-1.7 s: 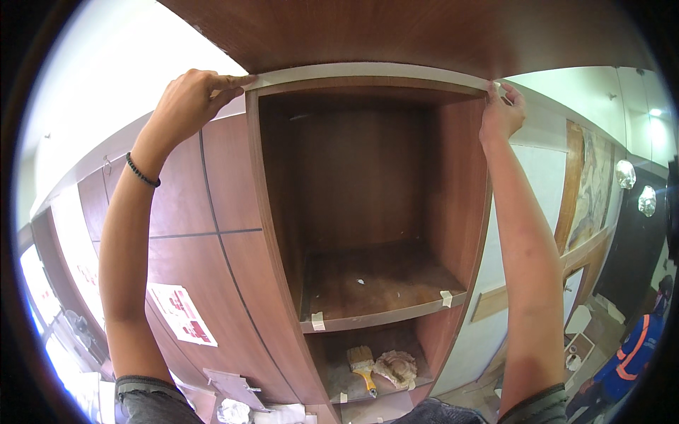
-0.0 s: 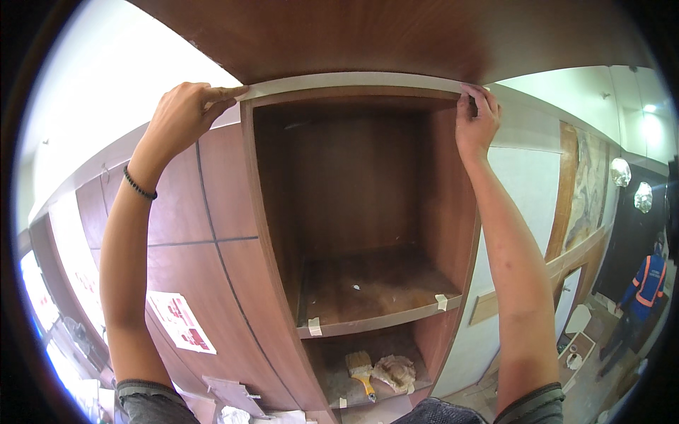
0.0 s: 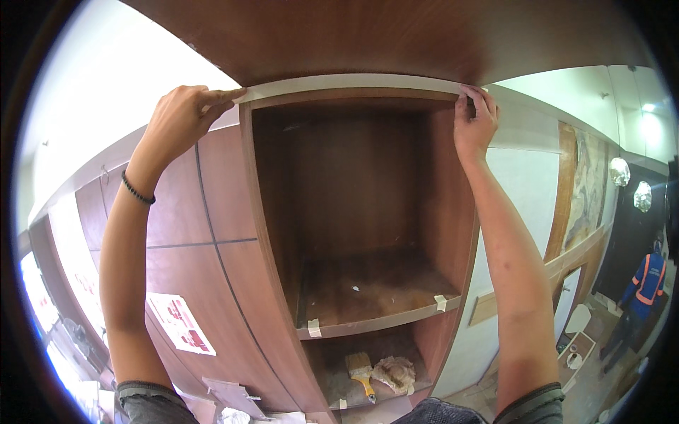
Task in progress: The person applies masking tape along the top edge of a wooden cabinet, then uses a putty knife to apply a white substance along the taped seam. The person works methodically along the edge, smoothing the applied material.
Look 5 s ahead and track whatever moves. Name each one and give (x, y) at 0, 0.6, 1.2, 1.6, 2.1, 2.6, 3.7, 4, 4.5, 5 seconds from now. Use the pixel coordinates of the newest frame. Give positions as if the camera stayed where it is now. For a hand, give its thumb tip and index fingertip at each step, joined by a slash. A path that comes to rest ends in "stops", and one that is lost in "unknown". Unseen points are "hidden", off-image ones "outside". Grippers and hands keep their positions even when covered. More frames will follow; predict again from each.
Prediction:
roll of masking tape: hidden hidden (209, 102) (169, 76) (206, 102) (206, 107) (216, 97) (216, 98) hidden hidden
long strip of masking tape: (361, 81) (361, 76) (372, 84) (359, 67) (366, 85) (366, 87) (358, 83) stops
left hand: (226, 105)/(229, 97) (212, 105)/(226, 85) (218, 115)/(231, 102) (196, 86)/(209, 67) (214, 114)/(230, 101) (221, 120)/(236, 105) (223, 102)/(233, 93) (218, 103)/(222, 98) (220, 101)/(224, 96) (224, 104)/(215, 103)
right hand: (463, 98)/(463, 87) (461, 100)/(468, 88) (460, 101)/(464, 90) (463, 101)/(472, 89) (461, 101)/(465, 89) (461, 102)/(466, 89) (463, 107)/(460, 88) (458, 107)/(454, 88) (456, 109)/(448, 88) (440, 113)/(434, 87)

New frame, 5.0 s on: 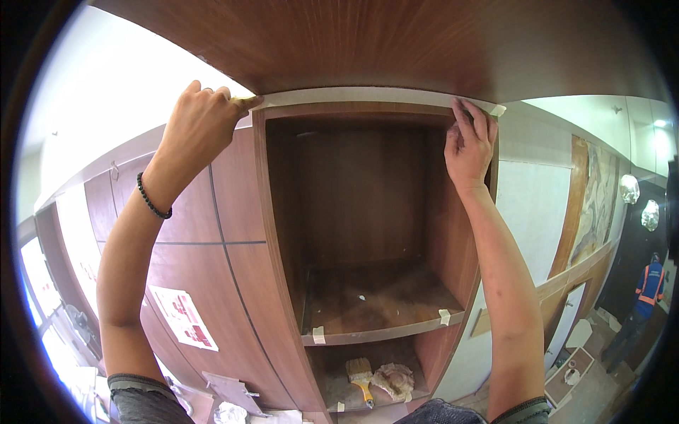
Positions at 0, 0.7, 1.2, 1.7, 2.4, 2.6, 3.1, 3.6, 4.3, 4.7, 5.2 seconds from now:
roll of masking tape: hidden hidden hidden hidden hidden hidden (255, 106) (240, 106) (225, 131) stops
long strip of masking tape: (373, 93) (370, 95) (368, 94) (367, 93) (367, 94) (365, 94) (365, 96) (358, 97) stops
left hand: (236, 110)/(226, 109) (233, 107)/(245, 109) (236, 107)/(236, 114) (235, 108)/(235, 113) (235, 109)/(234, 113) (236, 108)/(238, 114) (238, 107)/(243, 103) (244, 107)/(234, 98) (247, 99)/(234, 103) stops
right hand: (457, 128)/(452, 102) (441, 127)/(434, 99) (435, 127)/(426, 98) (433, 127)/(424, 97) (433, 125)/(425, 97) (425, 128)/(417, 98) (302, 127)/(281, 101) (298, 123)/(272, 102) (297, 126)/(265, 100) stops

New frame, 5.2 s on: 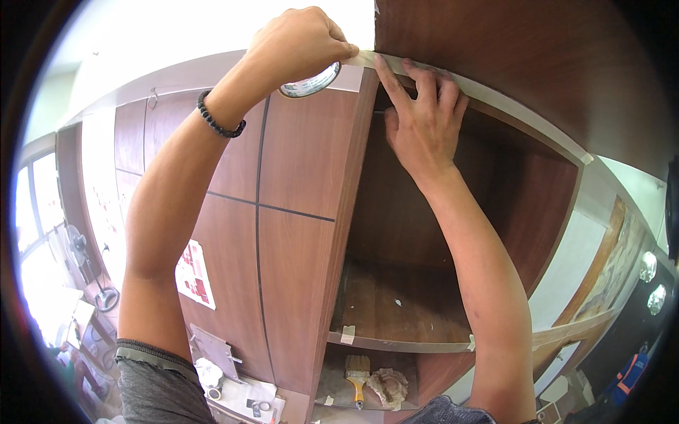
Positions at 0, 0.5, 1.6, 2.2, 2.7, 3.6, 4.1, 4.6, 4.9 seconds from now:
roll of masking tape: (310, 76) (312, 76) (313, 80) (349, 72) (308, 195) (278, 318) (278, 351) (305, 326) (303, 326)
left hand: (353, 48)/(331, 53) (356, 50)/(333, 56) (358, 54)/(335, 58) (366, 61)/(361, 59) (371, 55)/(372, 68) (276, 301)/(274, 315) (277, 332)/(274, 344) (306, 320)/(309, 323) (305, 323)/(310, 323)
right hand: (397, 106)/(378, 61) (396, 104)/(376, 61) (392, 97)/(369, 57) (413, 93)/(374, 57) (428, 90)/(381, 53) (398, 92)/(379, 51) (516, 148)/(525, 106) (569, 167)/(596, 155) (569, 162)/(591, 153)

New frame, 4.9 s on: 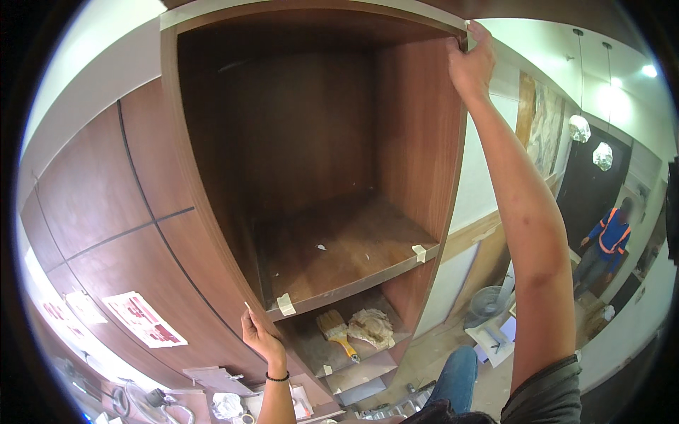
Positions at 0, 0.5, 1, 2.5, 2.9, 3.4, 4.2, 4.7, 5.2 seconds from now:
roll of masking tape: (251, 316) (253, 318) (256, 321) (197, 43) outside outside outside hidden hidden
long strip of masking tape: hidden hidden hidden (367, 7) outside outside hidden hidden hidden
left hand: (250, 312)/(256, 310) (244, 319)/(248, 316) (252, 321)/(252, 315) (236, 32)/(233, 3) outside outside outside outside outside
right hand: (448, 38)/(472, 23) (431, 35)/(450, 28) (355, 241)/(349, 219) (517, 39)/(518, 28) (507, 19)/(506, 14) (479, 17)/(481, 18) (471, 15)/(479, 13) stops

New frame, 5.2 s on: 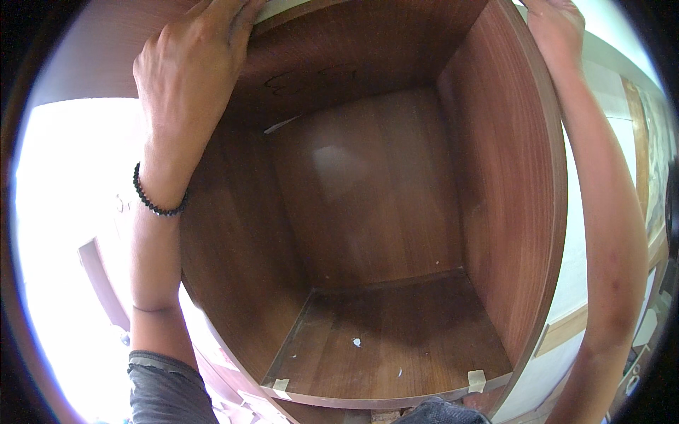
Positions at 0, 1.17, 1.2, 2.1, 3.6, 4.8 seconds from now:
roll of masking tape: hidden hidden hidden hidden (177, 74) (240, 59)
left hand: (257, 7)/(237, 6) outside/(239, 16) outside/(238, 16) outside/(233, 13) (244, 16)/(248, 7) (295, 17)/(283, 12)

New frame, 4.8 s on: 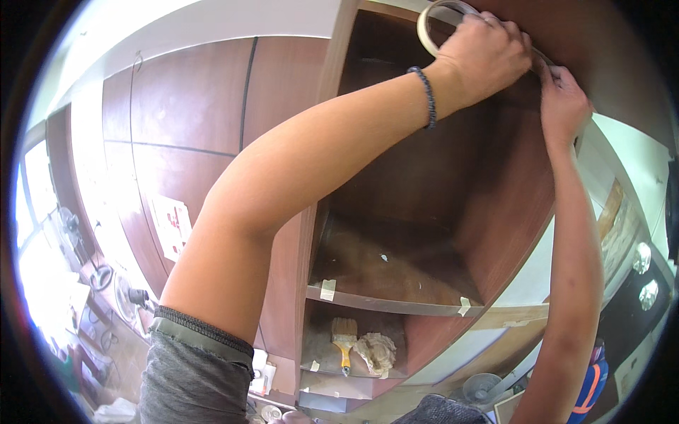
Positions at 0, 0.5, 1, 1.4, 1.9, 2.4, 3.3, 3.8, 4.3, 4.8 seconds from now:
long strip of masking tape: (543, 56) (533, 51) (498, 28) (501, 28) (508, 33) (494, 22) (478, 13) (464, 10) (500, 30) (501, 27)
left hand: (507, 55)/(501, 41) (483, 55)/(490, 31) (349, 12)/outside outside outside outside outside outside outside outside
right hand: (536, 58)/(546, 69) (532, 53)/(534, 59) (546, 62)/(535, 42) (551, 65)/(540, 43) (554, 73)/(531, 40) (560, 80)/(536, 45) (547, 65)/(534, 51) (501, 34)/(516, 51) outside/(418, 8) outside/(411, 10)

